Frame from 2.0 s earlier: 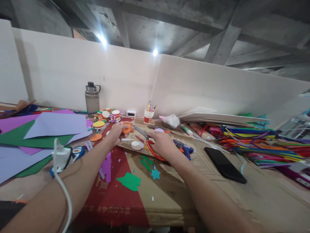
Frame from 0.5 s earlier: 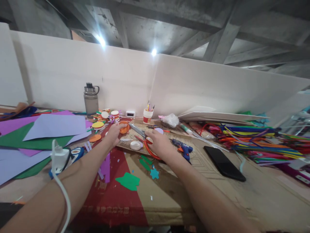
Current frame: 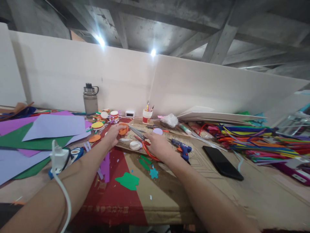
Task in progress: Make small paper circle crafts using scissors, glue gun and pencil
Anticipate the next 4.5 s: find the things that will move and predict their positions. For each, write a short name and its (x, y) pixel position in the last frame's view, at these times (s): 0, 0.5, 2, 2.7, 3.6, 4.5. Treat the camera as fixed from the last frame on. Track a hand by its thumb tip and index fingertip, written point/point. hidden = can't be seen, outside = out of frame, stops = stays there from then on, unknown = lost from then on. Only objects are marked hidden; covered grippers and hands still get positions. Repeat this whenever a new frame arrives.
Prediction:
orange paper circle craft: (123, 129) (123, 129) (124, 130) (124, 131) (135, 135) (138, 136)
red and yellow handled scissors: (144, 139) (144, 138) (145, 139) (144, 139) (148, 143) (149, 148)
left hand: (127, 127)/(126, 125) (127, 127)/(127, 125) (130, 128)/(128, 127) (128, 126)/(128, 126) (139, 133)/(140, 133) (141, 138)/(145, 139)

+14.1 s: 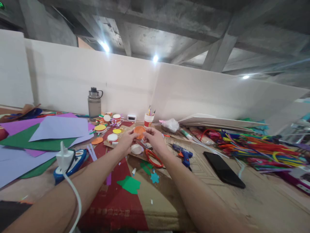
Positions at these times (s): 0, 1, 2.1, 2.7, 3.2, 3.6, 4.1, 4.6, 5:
orange paper circle craft: (139, 133) (141, 132) (139, 132) (142, 138) (142, 135) (139, 132) (138, 132) (133, 130) (131, 129)
left hand: (142, 134)/(141, 132) (138, 132)/(138, 130) (140, 130)/(136, 129) (142, 129)/(145, 134) (140, 129)/(144, 130) (138, 126)/(143, 127) (136, 124)/(143, 123) (129, 122)/(137, 121) (127, 121)/(135, 121)
right hand: (143, 133)/(144, 132) (144, 135)/(141, 131) (143, 134)/(141, 132) (145, 132)/(143, 129) (145, 129)/(143, 129) (146, 127)/(142, 125) (144, 130)/(141, 127) (152, 132)/(151, 133) (152, 156)/(150, 150)

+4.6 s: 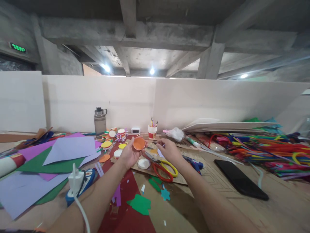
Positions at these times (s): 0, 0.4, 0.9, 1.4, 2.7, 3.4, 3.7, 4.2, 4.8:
orange paper circle craft: (139, 144) (136, 143) (134, 142) stops
red and yellow handled scissors: (156, 163) (155, 163) (151, 137) (148, 153) (148, 158) stops
left hand: (135, 137)/(142, 135) (133, 136)/(140, 135) (129, 134)/(136, 133) (129, 134)/(136, 135) stops
right hand: (158, 144)/(157, 145) (160, 170)/(158, 163) (150, 144)/(148, 131) (145, 152)/(148, 155) (144, 158)/(147, 164) (145, 161)/(145, 163) (145, 159)/(145, 163) (142, 158)/(146, 162) (144, 155)/(149, 163)

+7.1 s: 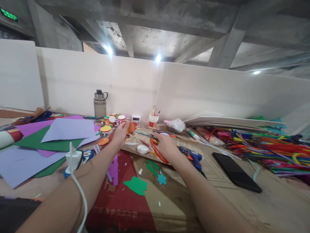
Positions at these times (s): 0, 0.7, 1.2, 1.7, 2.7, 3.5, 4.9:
left hand: (131, 121)/(132, 126) (136, 126)/(132, 127) (136, 126)/(133, 127) (136, 126)/(134, 127) (136, 130)/(134, 128) (135, 127)/(135, 127) (132, 125)/(131, 123)

